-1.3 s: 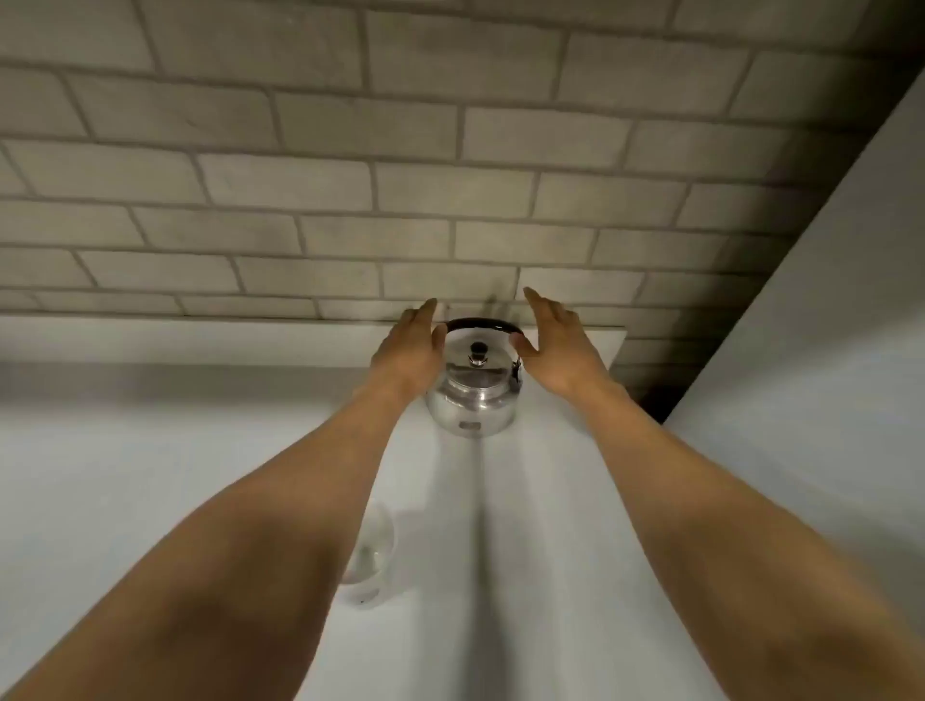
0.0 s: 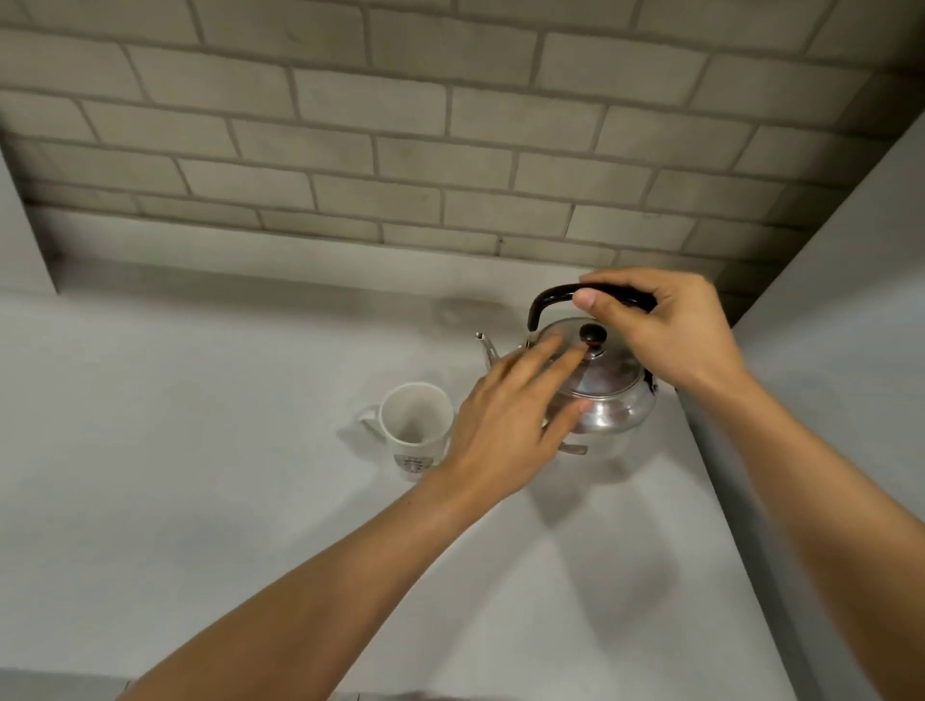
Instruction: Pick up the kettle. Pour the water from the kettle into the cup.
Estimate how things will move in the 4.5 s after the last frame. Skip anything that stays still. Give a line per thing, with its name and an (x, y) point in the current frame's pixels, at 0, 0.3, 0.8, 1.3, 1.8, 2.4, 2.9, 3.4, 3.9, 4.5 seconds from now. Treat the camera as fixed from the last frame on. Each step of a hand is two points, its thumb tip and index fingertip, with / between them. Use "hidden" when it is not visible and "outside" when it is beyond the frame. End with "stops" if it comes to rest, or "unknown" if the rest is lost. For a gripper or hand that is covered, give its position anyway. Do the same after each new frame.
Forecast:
silver kettle with black handle: (594, 387) (583, 423) (563, 417) (565, 409) (583, 403) (593, 391) (598, 386) (596, 382) (593, 378) (563, 407)
left hand: (581, 395)/(576, 340) (575, 431)/(556, 379) (556, 424)/(532, 376) (555, 423)/(528, 378) (570, 415)/(539, 368) (577, 403)/(544, 359) (579, 398)/(544, 356) (578, 393)/(544, 351) (573, 388)/(542, 347) (561, 417)/(532, 374)
right hand: (583, 289)/(582, 276) (565, 329)/(566, 309) (499, 337)/(501, 315) (473, 347)/(474, 331) (475, 340)/(479, 321) (467, 330)/(473, 304) (459, 326)/(468, 303) (455, 328)/(463, 302) (454, 325)/(460, 301) (489, 338)/(493, 313)

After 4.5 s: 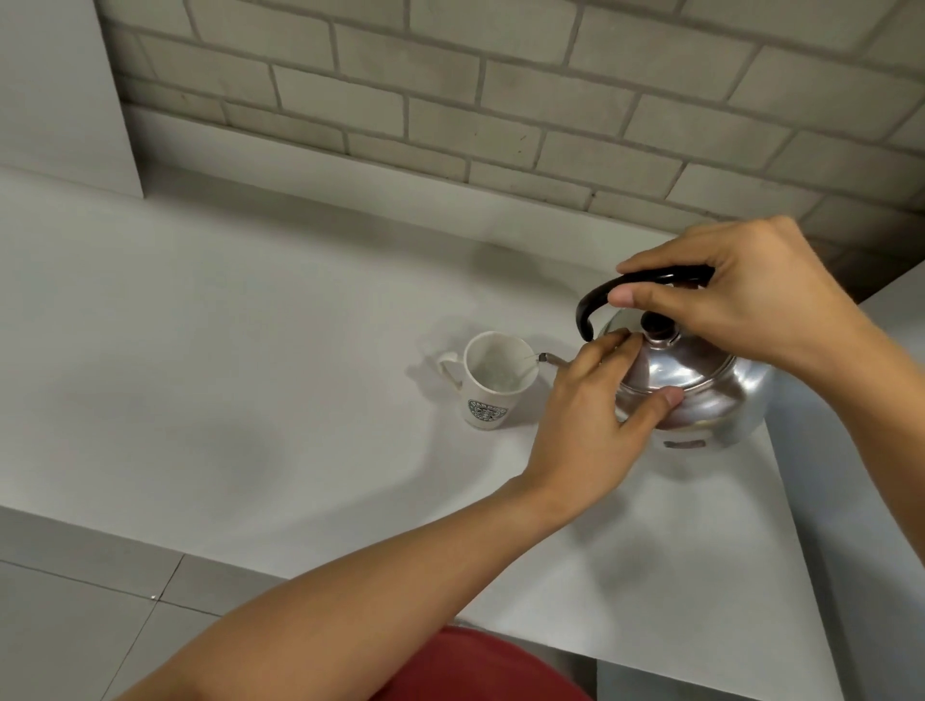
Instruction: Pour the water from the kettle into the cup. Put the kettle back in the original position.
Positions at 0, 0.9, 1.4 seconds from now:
silver kettle with black handle: (679, 376) (668, 362) (622, 260)
left hand: (672, 386)/(640, 338) (630, 288)/(635, 270) (589, 198)/(593, 201)
right hand: (620, 292)/(620, 267) (690, 278)/(698, 259) (688, 203)/(679, 191)

